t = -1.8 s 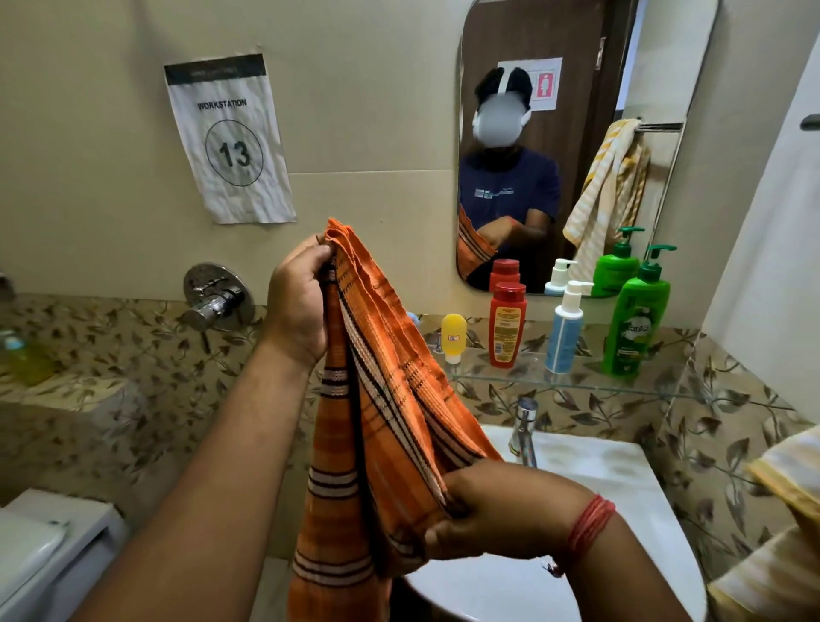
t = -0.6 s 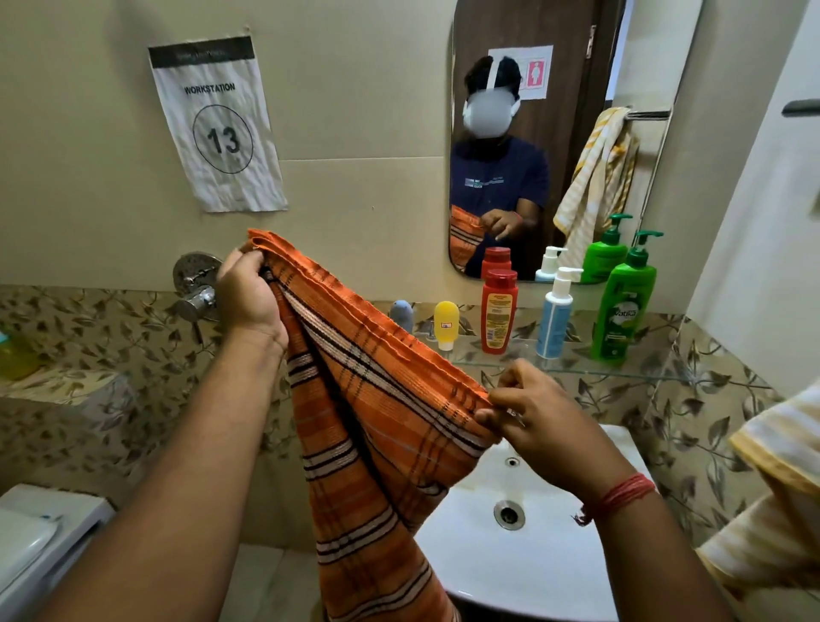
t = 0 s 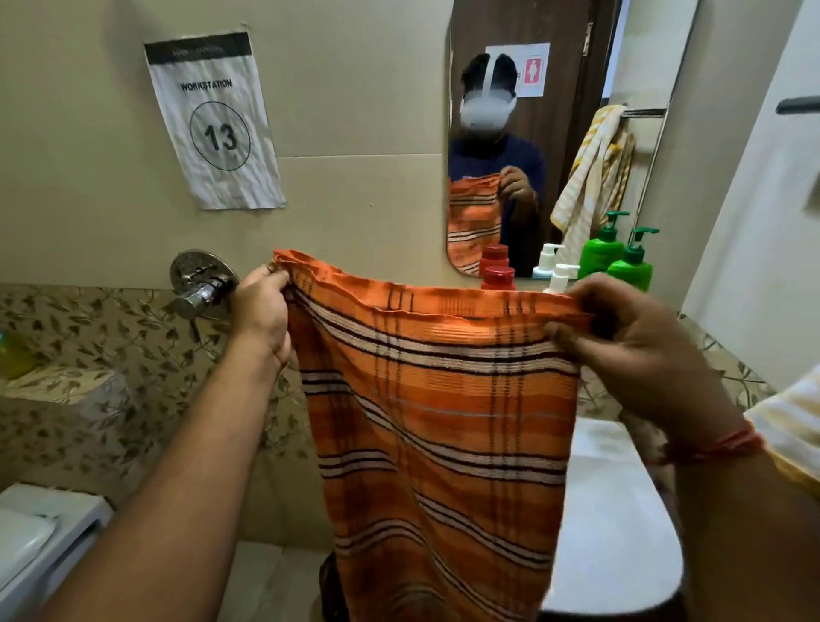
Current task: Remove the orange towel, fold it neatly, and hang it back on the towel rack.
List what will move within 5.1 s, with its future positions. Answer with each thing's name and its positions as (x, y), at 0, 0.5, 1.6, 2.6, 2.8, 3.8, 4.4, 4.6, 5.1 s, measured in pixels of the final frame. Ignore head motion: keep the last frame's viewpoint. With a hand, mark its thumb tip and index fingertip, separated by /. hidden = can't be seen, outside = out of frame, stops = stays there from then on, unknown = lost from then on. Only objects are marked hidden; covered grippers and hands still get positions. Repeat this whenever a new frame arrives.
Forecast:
orange plaid towel: (438, 442) (468, 442) (482, 426) (494, 393) (491, 399) (481, 402) (462, 392) (473, 378) (509, 353)
left hand: (293, 280)/(298, 277) (317, 280)/(332, 271) (358, 249)/(363, 237) (336, 219)/(328, 201) (351, 229)/(356, 210) (487, 282)/(501, 245) (460, 253)/(468, 249) (450, 242)/(460, 237) (440, 208)/(450, 203)
right hand: (550, 328)/(553, 314) (612, 290)/(619, 272) (652, 278)/(660, 270) (691, 236)/(705, 208) (663, 253)/(654, 246) (486, 257)/(492, 252) (514, 323)/(512, 311) (558, 286)/(555, 272) (593, 211)/(587, 168)

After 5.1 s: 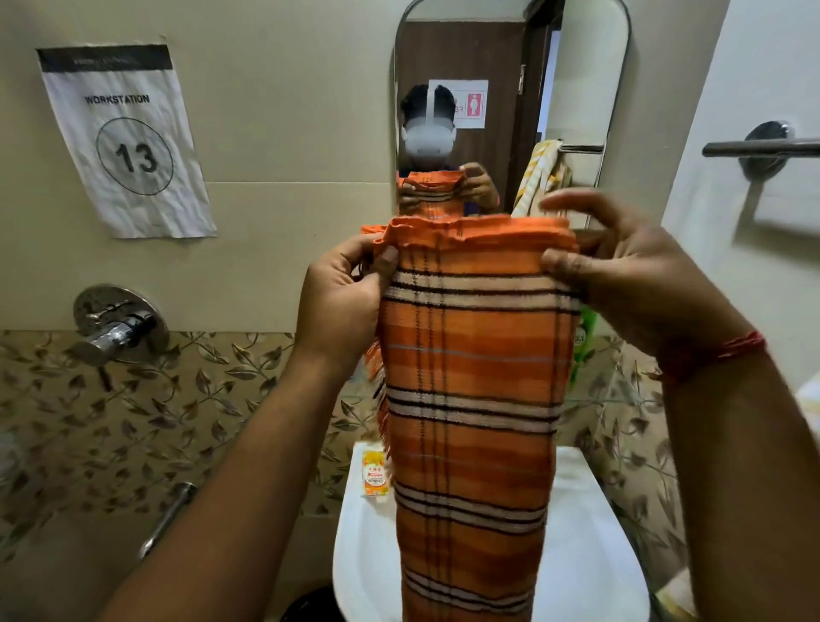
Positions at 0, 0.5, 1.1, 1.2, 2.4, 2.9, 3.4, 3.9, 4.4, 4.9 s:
orange plaid towel: (471, 410) (463, 386) (464, 417) (469, 417) (489, 432) (476, 425) (461, 385) (457, 404) (459, 393) (461, 412)
left hand: (389, 246)/(400, 241) (384, 294)/(429, 310) (436, 270)/(431, 257) (432, 288)/(437, 279) (455, 345)/(418, 272) (442, 328)/(431, 283) (419, 317)/(444, 267) (440, 286)/(428, 268) (441, 294)/(440, 258) (414, 308)/(422, 290)
right hand: (556, 254)/(544, 206) (508, 306)/(501, 286) (501, 367)/(497, 326) (505, 345)/(500, 311) (527, 342)/(547, 300) (528, 325)/(554, 290) (548, 344)/(529, 287) (556, 304)/(578, 276) (536, 321)/(550, 261) (536, 323)/(525, 294)

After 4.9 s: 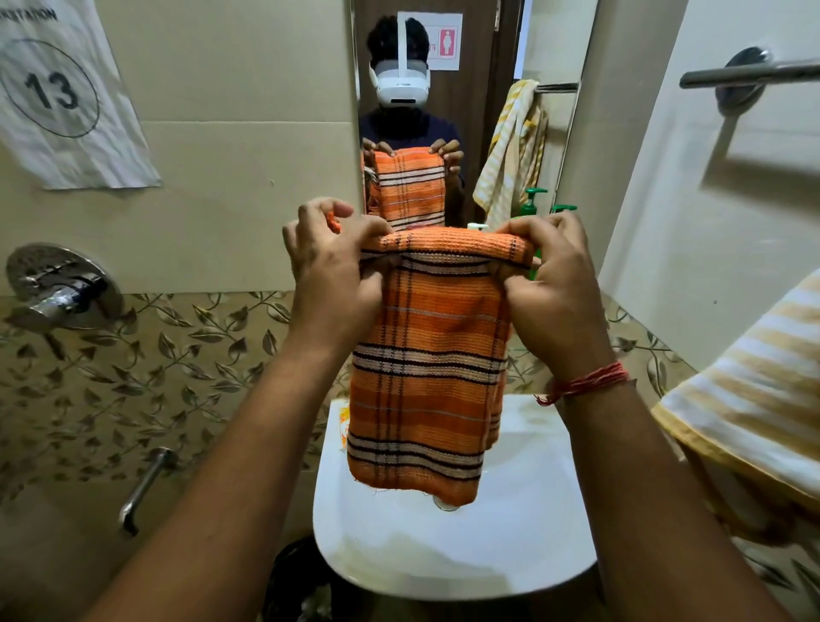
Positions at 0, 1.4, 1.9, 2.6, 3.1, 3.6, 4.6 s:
orange plaid towel: (429, 362) (728, 129) (786, 120) (761, 162) (758, 163) (762, 168) (742, 156)
left hand: (378, 256)/(386, 236) (714, 4)/(715, 22) outside (765, 58)/(801, 43) (755, 77)/(793, 38) (732, 101)/(764, 49) (717, 104)/(746, 35)
right hand: (505, 267)/(493, 236) outside outside outside (701, 16)/(730, 69) (675, 105)/(756, 87) (757, 127)/outside

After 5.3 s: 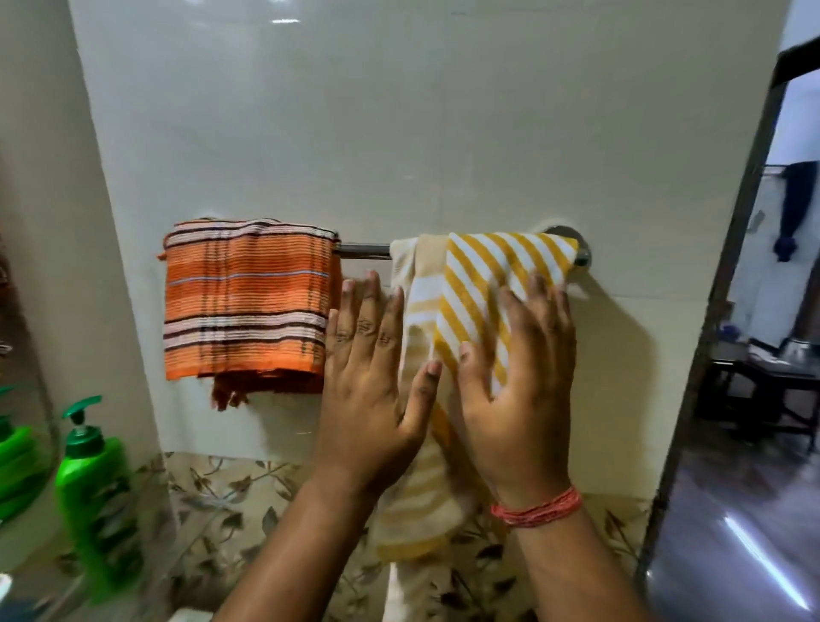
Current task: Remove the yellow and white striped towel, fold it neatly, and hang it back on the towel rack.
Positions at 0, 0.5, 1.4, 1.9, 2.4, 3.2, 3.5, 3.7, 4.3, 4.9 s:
yellow and white striped towel: (451, 359) (466, 380) (452, 473) (501, 522) outside outside outside outside outside outside
left hand: (429, 355)/(393, 284) (455, 303)/(443, 298) (439, 461)/(405, 440) (518, 503)/(475, 452) outside/(428, 593) outside outside outside outside outside
right hand: (473, 340)/(503, 291) (479, 323)/(468, 311) (439, 401)/(426, 380) outside/(472, 619) (582, 616)/(395, 569) (377, 607)/(390, 597) outside outside (351, 353)/(382, 384) (312, 372)/(300, 385)

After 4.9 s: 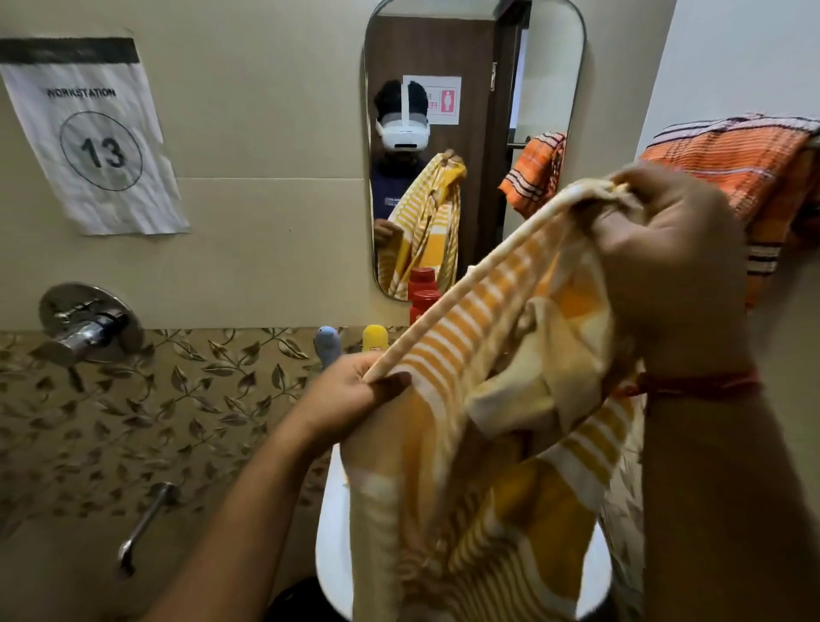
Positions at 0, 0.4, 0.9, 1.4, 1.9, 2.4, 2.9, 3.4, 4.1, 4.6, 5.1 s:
yellow and white striped towel: (500, 423) (459, 443) (464, 437) (476, 428) (476, 434) (455, 452) (438, 458) (455, 426) (450, 428) (462, 463) (446, 431)
left hand: (408, 370)/(410, 382) (454, 319)/(459, 297) (411, 322)/(410, 319) (400, 361)/(395, 373) (366, 342)/(370, 357) (398, 334)/(384, 358) (420, 319)/(428, 288) (351, 288)/(362, 302) (394, 256)/(401, 282) (467, 320)/(476, 326) (394, 262)/(415, 285)
right hand: (589, 193)/(581, 202) (427, 311)/(426, 288) (493, 272)/(492, 248) (537, 263)/(541, 281) (491, 296)/(492, 267) (455, 326)/(451, 332) (430, 308)/(430, 306) (483, 317)/(482, 325) (481, 318)/(469, 317) (459, 294)/(456, 302) (500, 339)/(496, 345)

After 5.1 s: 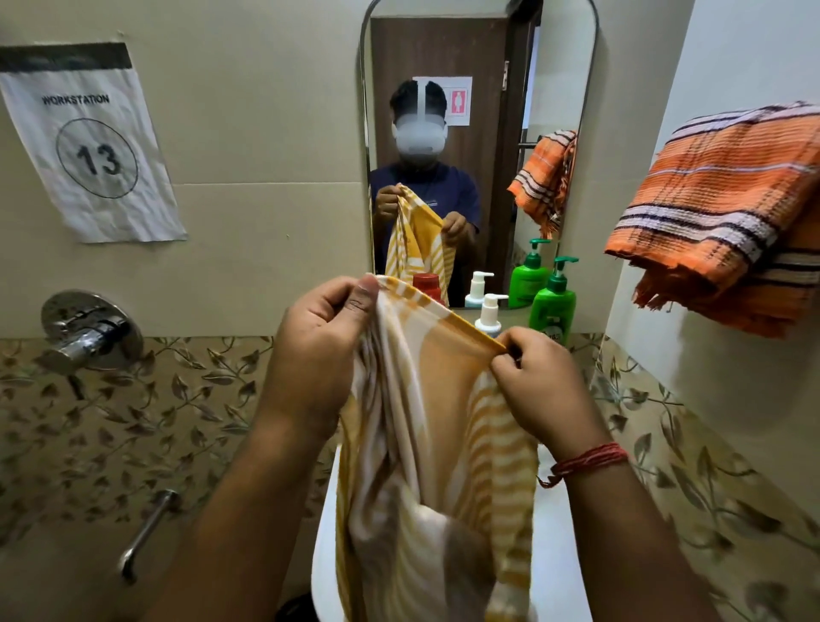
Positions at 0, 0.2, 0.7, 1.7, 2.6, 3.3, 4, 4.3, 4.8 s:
yellow and white striped towel: (436, 462) (426, 458) (438, 489) (416, 543) (433, 549) (404, 560) (336, 583) (267, 598) (206, 548)
left hand: (375, 275)/(399, 300) (349, 280)/(356, 284) (454, 344)/(425, 349) (447, 384)/(466, 382) (405, 405)/(439, 379) (379, 359)/(393, 339) (321, 331)/(332, 328) (267, 332)/(278, 327) (139, 262)/(150, 253)
right hand: (500, 355)/(495, 363) (475, 358)/(471, 353) (468, 316)/(461, 260) (387, 436)/(377, 334) (414, 389)/(420, 371) (398, 357)/(407, 368) (326, 423)/(319, 409) (273, 437)/(273, 431) (238, 526)/(223, 535)

